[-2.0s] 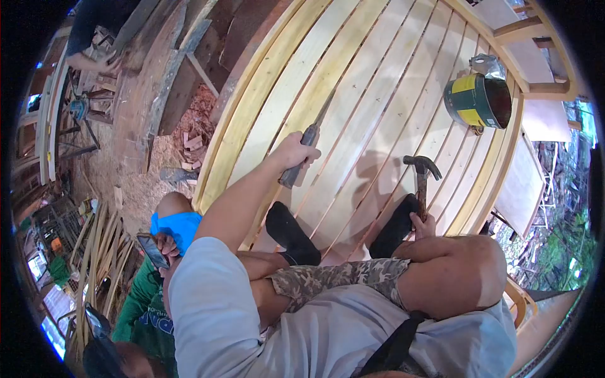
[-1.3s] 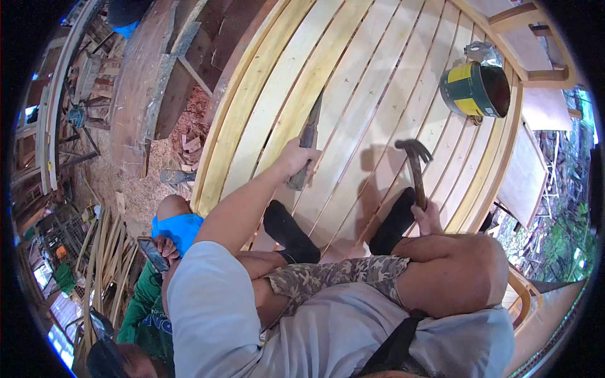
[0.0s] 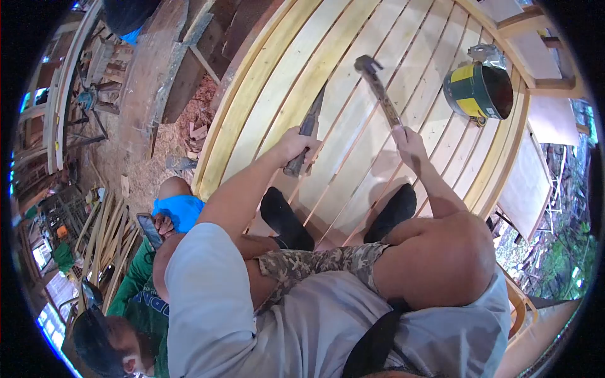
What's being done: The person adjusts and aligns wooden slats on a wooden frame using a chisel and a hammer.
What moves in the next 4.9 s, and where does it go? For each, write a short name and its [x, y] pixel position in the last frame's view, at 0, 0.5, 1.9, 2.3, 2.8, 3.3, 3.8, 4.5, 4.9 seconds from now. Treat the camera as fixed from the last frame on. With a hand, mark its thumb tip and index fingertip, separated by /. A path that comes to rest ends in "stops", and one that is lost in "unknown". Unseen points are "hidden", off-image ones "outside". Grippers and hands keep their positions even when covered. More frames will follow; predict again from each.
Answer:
claw hammer with wooden handle: [380, 93] [417, 151] [405, 160] [406, 161] [405, 158] [405, 141] [442, 126] [410, 105] [423, 136]
wide chisel with dark handle: [308, 126] [328, 125] [335, 142] [335, 140] [335, 141] [331, 139] [331, 139] [332, 140] [346, 143]
left hand: [318, 146]/[312, 141] [332, 147]/[326, 140] [343, 159]/[344, 160] [344, 158]/[341, 160] [341, 159]/[340, 159] [336, 158]/[334, 156] [336, 157]/[331, 155] [340, 159]/[335, 156] [355, 164]/[350, 162]
right hand: [395, 130]/[398, 134] [411, 179]/[413, 183] [403, 183]/[410, 186] [404, 184]/[410, 189] [403, 182]/[408, 187] [408, 177]/[409, 172] [432, 159]/[419, 155] [413, 135]/[411, 143] [420, 160]/[418, 168]

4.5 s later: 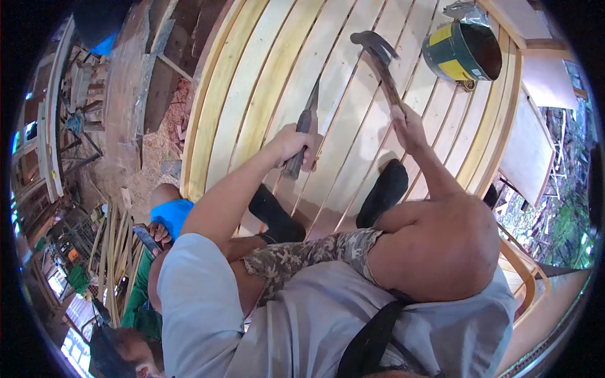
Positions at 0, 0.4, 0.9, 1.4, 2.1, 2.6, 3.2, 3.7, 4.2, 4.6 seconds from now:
claw hammer with wooden handle: [386, 76] [405, 107] [421, 121] [422, 121] [423, 121] [407, 120] [387, 126] [391, 136] [388, 120] [416, 110]
wide chisel with dark handle: [303, 125] [313, 127] [367, 149] [356, 160] [353, 164] [355, 157] [358, 152] [356, 153] [354, 149] [361, 155]
left hand: [313, 144]/[309, 142] [326, 148]/[321, 146] [381, 172]/[373, 165] [370, 179]/[373, 175] [360, 189]/[363, 183] [368, 176]/[363, 173] [369, 167]/[363, 164] [369, 165]/[365, 164] [369, 156]/[364, 156] [376, 157]/[371, 155]
right hand: [392, 108]/[393, 116] [405, 134]/[405, 142] [413, 143]/[413, 149] [414, 142]/[414, 149] [414, 141]/[413, 147] [416, 151]/[414, 155] [404, 152]/[407, 155] [412, 164]/[416, 167] [401, 156]/[404, 155] [422, 142]/[419, 152]

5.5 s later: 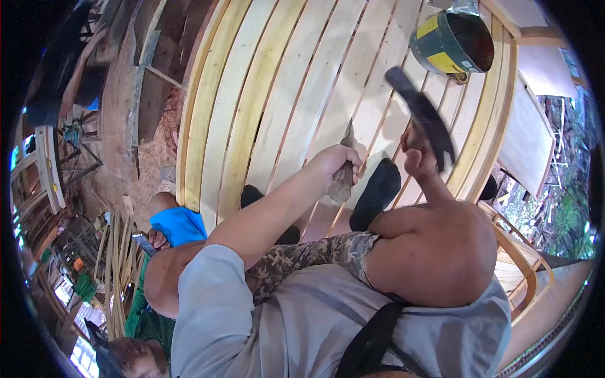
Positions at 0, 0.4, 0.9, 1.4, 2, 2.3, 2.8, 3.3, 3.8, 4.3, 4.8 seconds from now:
claw hammer with wooden handle: [419, 128] [396, 107] [362, 127] [350, 129] [280, 35] [247, 51] [262, 64] [256, 56] [276, 89] [287, 59] [290, 75]
wide chisel with dark handle: [346, 158] [348, 157] [287, 150] [190, 121] [224, 133] stops
left hand: [357, 160]/[356, 161] [359, 162]/[358, 164] [242, 196]/[228, 179] [168, 150]/[162, 139] [213, 132]/[201, 124] [220, 119]/[216, 126] [219, 117]/[214, 124] [218, 117]/[213, 124] [187, 100]/[177, 102] [191, 114]/[191, 117] [193, 111]/[191, 116]
right hand: [402, 134]/[399, 128] [398, 136]/[400, 138] [378, 153]/[387, 154] [374, 159]/[382, 155] [316, 76]/[331, 68] [251, 60]/[264, 75] [264, 75]/[273, 87] [255, 65]/[270, 78] [287, 113]/[298, 130] [280, 106]/[282, 116] [301, 99]/[307, 115]

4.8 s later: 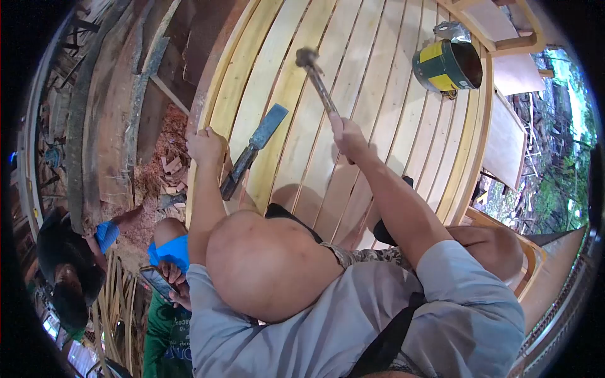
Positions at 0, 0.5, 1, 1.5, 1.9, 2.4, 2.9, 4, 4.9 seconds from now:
claw hammer with wooden handle: [322, 93] [327, 85] [299, 77] [367, 102] [396, 68] [368, 92] [351, 102] [330, 82] [427, 109]
left hand: [209, 126]/[203, 132] [237, 132]/[209, 137] [235, 131]/[210, 137] [307, 110]/[294, 101] [327, 127]/[311, 126] [324, 127]/[309, 127] [323, 127]/[310, 124] [267, 105]/[254, 116] [339, 147]/[326, 149]
right hand: [333, 115]/[337, 131] [336, 116]/[333, 132] [311, 100]/[317, 116] [359, 117]/[357, 128] [382, 95]/[370, 95] [366, 112]/[357, 125] [352, 110]/[352, 127] [335, 99]/[339, 116] [410, 137]/[386, 139]

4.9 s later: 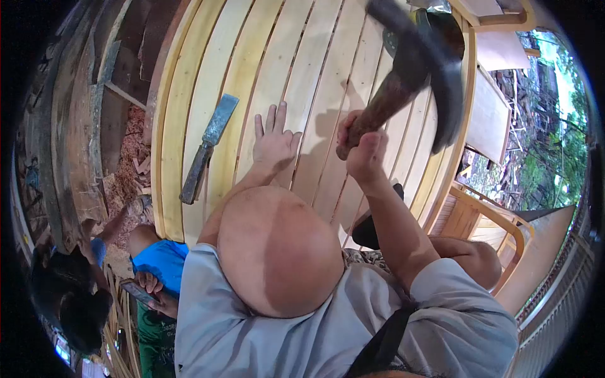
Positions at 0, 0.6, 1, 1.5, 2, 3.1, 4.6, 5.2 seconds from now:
claw hammer with wooden handle: [395, 90] [333, 95] [400, 94] [378, 102] [357, 108] [376, 116] [434, 127] [395, 126]
left hand: [300, 135]/[286, 138] [298, 134]/[285, 136] [324, 153]/[308, 151] [324, 152]/[310, 150] [324, 155]/[311, 149] [326, 185]/[320, 169] [358, 171]/[348, 147] [356, 174]/[349, 151]
right hand: [372, 126]/[345, 128] [332, 109]/[332, 128] [396, 118]/[373, 127] [376, 121]/[360, 136] [360, 125]/[350, 135] [379, 133]/[370, 143] [420, 137]/[418, 135] [393, 133]/[390, 139]

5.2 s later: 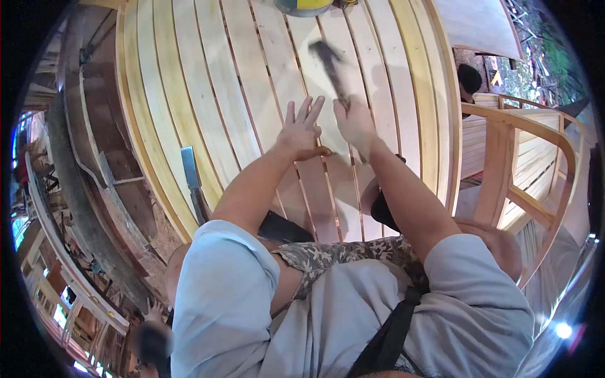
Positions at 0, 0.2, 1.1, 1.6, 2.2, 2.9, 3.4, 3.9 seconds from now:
claw hammer with wooden handle: [337, 87] [346, 77] [390, 79] [377, 72] [403, 63] [444, 65] [423, 75] [404, 74]
left hand: [327, 155]/[313, 135] [327, 155]/[313, 135] [354, 140]/[342, 123] [362, 147]/[341, 137] [362, 147]/[341, 138] [368, 158]/[365, 152] [375, 153]/[365, 150] [364, 155]/[365, 150]
right hand: [337, 98]/[343, 103] [340, 95]/[346, 103] [396, 97]/[396, 111] [388, 89]/[391, 97] [405, 87]/[399, 98] [447, 88]/[429, 97] [424, 97]/[417, 108] [411, 86]/[409, 103]

